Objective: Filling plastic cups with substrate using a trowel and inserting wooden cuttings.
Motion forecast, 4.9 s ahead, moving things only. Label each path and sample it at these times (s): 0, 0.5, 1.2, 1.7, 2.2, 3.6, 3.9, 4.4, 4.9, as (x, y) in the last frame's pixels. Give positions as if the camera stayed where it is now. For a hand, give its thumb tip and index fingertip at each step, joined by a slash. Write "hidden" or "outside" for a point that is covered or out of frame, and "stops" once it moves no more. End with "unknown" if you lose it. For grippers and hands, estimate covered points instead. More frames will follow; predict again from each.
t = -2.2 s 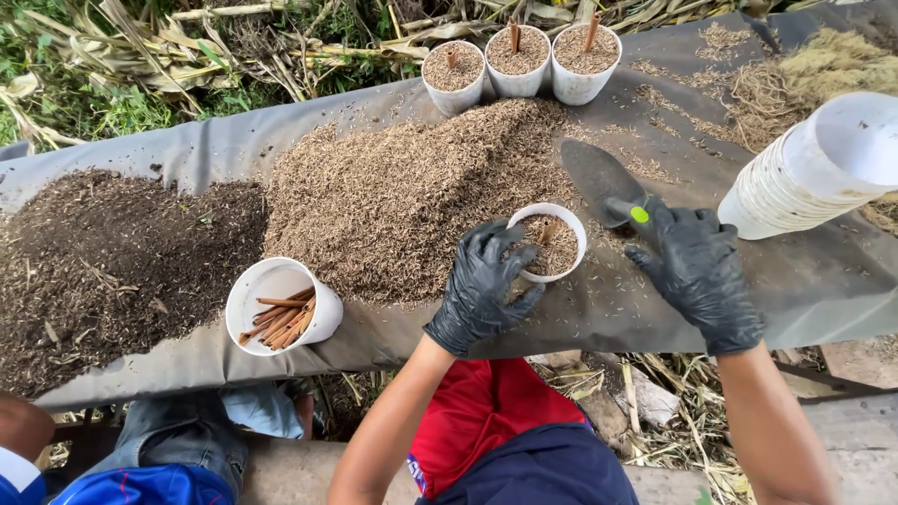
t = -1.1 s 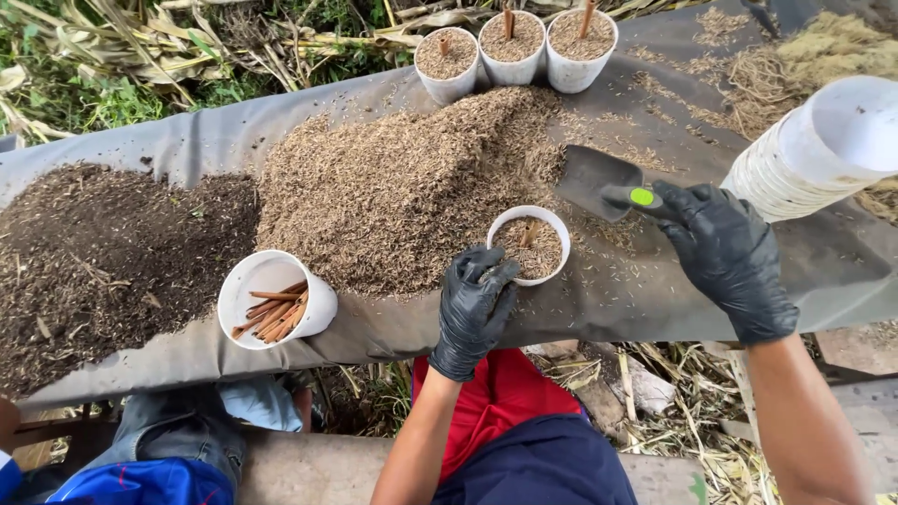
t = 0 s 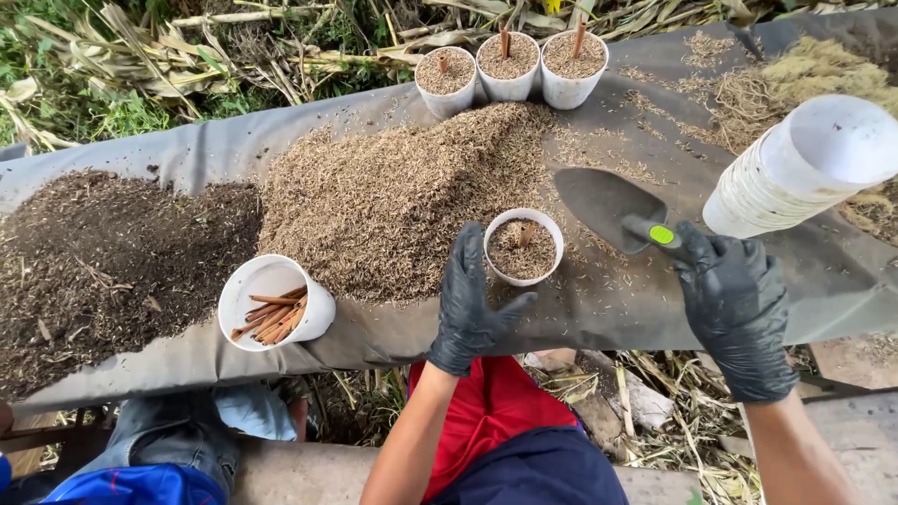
dark garden trowel with green accents: (657, 231) (639, 219) stops
left hand: (538, 293)/(476, 230) (549, 282)/(505, 220) (540, 304)/(522, 235) (536, 295)/(521, 258) (539, 317)/(537, 273) (533, 304)/(526, 248) (526, 285)/(513, 248) (527, 315)/(519, 283) (531, 317)/(527, 281)
right hand: (682, 257)/(687, 222) (661, 244)/(664, 213) (543, 313)/(539, 262) (530, 309)/(528, 271) (532, 302)/(541, 266) (534, 308)/(537, 266) (541, 308)/(540, 263) (538, 318)/(534, 287) (542, 313)/(530, 284)

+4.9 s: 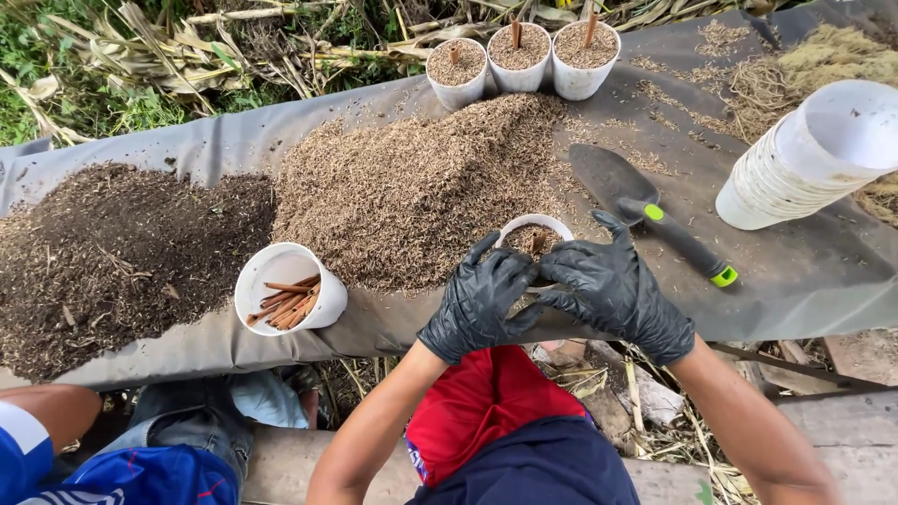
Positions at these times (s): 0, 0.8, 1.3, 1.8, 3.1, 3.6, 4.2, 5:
left hand: (541, 310)/(538, 274) (541, 308)/(535, 248) (541, 303)/(537, 247) (469, 227)/(488, 222) (529, 307)/(527, 274) (532, 297)/(523, 251) (539, 297)/(530, 239) (536, 292)/(510, 274)
right hand: (552, 306)/(540, 277) (552, 290)/(545, 248) (548, 291)/(533, 242) (553, 296)/(544, 246) (593, 227)/(563, 236) (545, 291)/(540, 251) (539, 292)/(530, 239) (550, 304)/(557, 262)

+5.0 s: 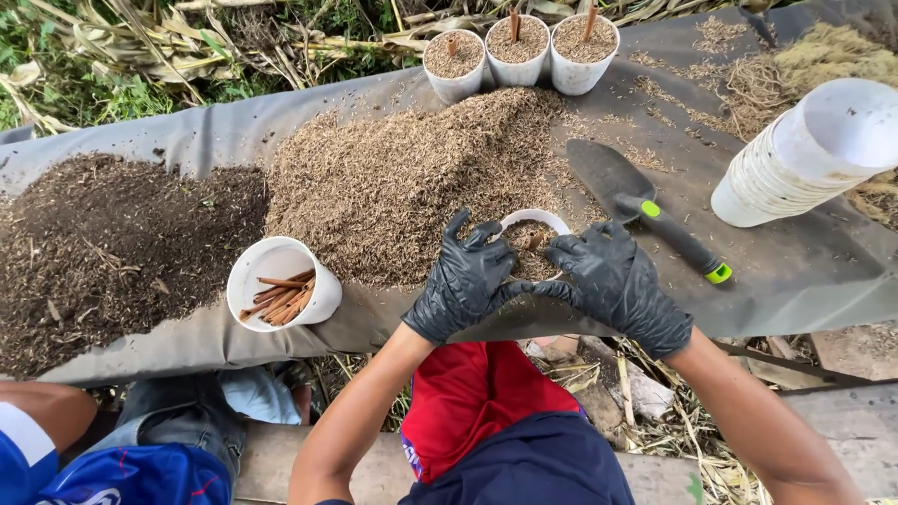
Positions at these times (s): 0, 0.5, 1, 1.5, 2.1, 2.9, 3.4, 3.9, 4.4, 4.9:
left hand: (535, 285)/(508, 267) (541, 291)/(515, 271) (538, 283)/(525, 279) (547, 301)/(547, 275) (492, 301)/(490, 224) (535, 282)/(532, 232) (529, 293)/(522, 245) (542, 279)/(520, 257) (539, 294)/(521, 262) (536, 292)/(532, 251)
right hand: (548, 298)/(555, 255) (545, 293)/(547, 273) (548, 299)/(543, 275) (536, 291)/(532, 270) (545, 291)/(538, 255) (529, 298)/(522, 236) (550, 296)/(545, 245) (545, 298)/(546, 257) (545, 292)/(547, 270) (552, 291)/(553, 254)

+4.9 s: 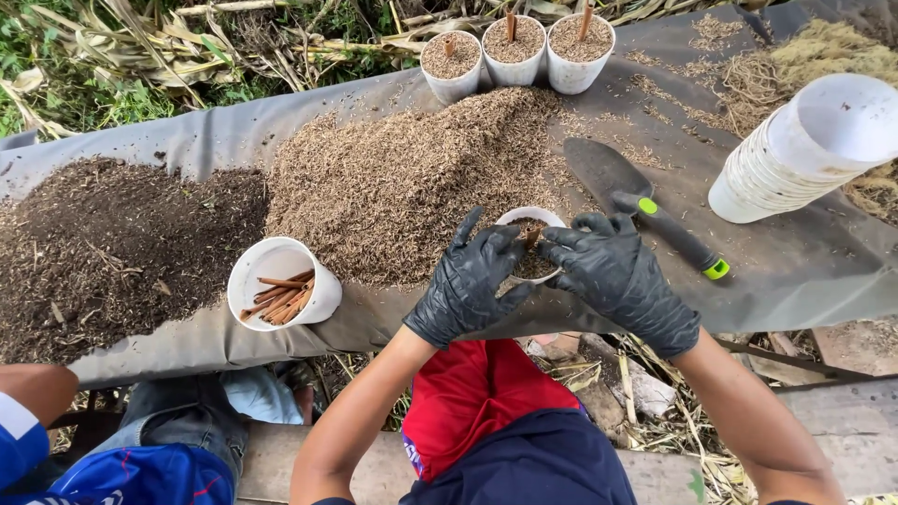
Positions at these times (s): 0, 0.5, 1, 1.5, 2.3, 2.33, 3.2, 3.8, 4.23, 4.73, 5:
left hand: (534, 290)/(530, 250) (535, 293)/(524, 237) (533, 298)/(526, 235) (538, 296)/(526, 239) (529, 285)/(516, 254) (530, 284)/(516, 253) (533, 299)/(523, 273) (537, 292)/(527, 280) (528, 268)/(522, 250) (538, 266)/(526, 239) (531, 284)/(523, 239)
right hand: (550, 289)/(551, 252) (550, 291)/(538, 241) (545, 297)/(530, 235) (545, 292)/(538, 239) (549, 291)/(561, 260) (547, 292)/(559, 261) (531, 290)/(548, 271) (530, 282)/(554, 274) (529, 290)/(549, 274) (540, 291)/(545, 256) (546, 290)/(544, 241)

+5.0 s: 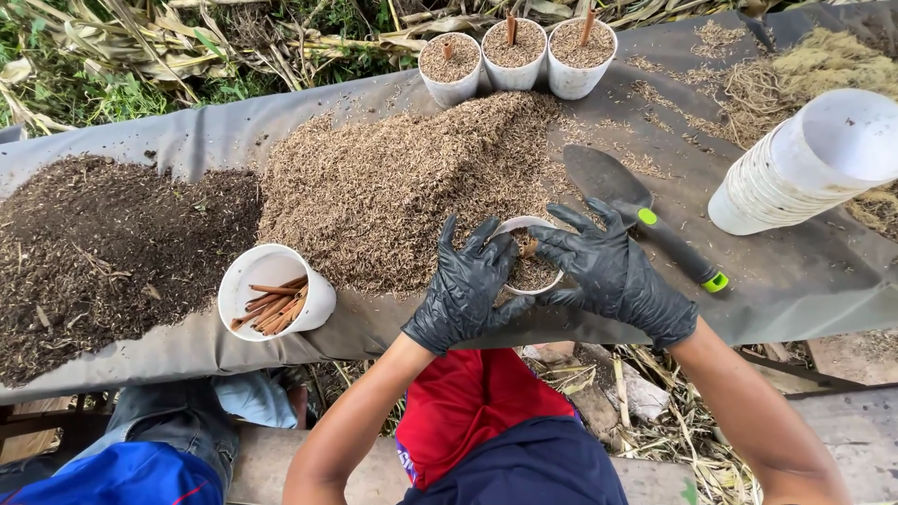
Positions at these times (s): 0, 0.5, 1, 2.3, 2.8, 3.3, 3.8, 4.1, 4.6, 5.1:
left hand: (528, 294)/(520, 249) (516, 266)/(509, 236) (462, 255)/(489, 243) (524, 319)/(524, 282) (523, 306)/(527, 273) (519, 313)/(531, 272) (534, 303)/(526, 272) (533, 303)/(523, 270) (527, 301)/(517, 265) (451, 261)/(450, 275)
right hand: (543, 300)/(541, 250) (537, 295)/(532, 248) (559, 275)/(575, 231) (531, 299)/(540, 275) (529, 299)/(527, 270) (531, 304)/(533, 275) (529, 298)/(533, 270) (525, 301)/(530, 270) (536, 301)/(539, 266) (659, 287)/(653, 304)

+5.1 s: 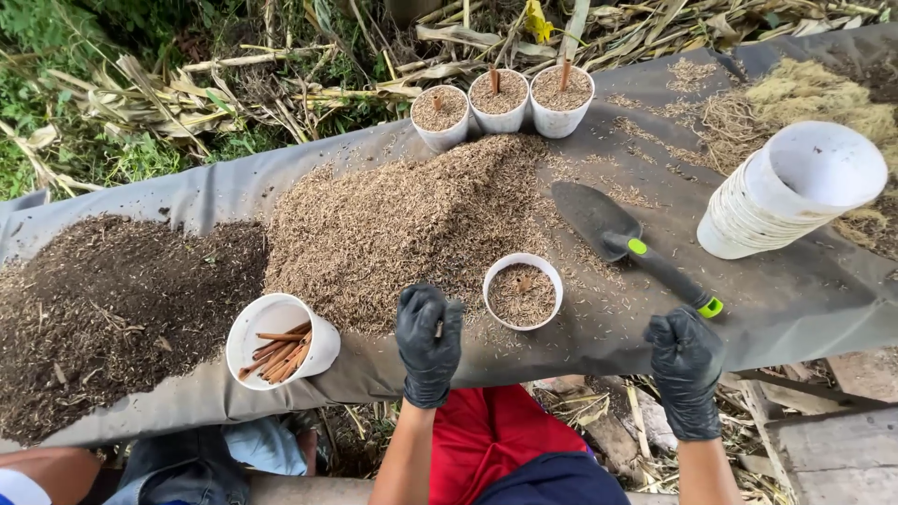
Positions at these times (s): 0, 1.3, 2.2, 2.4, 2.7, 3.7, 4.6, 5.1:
dark garden trowel with green accents: (633, 244) (584, 222) (660, 266) (655, 275) (637, 277) (583, 243) (663, 274) (663, 278)
white plastic cup with substrate and a cutting: (523, 292) (523, 292) (523, 292) (523, 292) (523, 292) (536, 301) (546, 296) (547, 292)
left hand: (450, 299)/(449, 312) (437, 322)/(442, 327) (532, 322)/(519, 313) (521, 321)/(510, 300) (521, 318)/(510, 300) (559, 335)/(494, 271) (562, 332)/(503, 266) (566, 331)/(504, 265)
right hand: (656, 313)/(653, 330) (592, 237)/(587, 217) (729, 281)/(678, 263) (730, 275)/(671, 254) (724, 259)/(641, 246) (606, 262)/(603, 239) (718, 296)/(691, 259) (714, 291)/(706, 271)

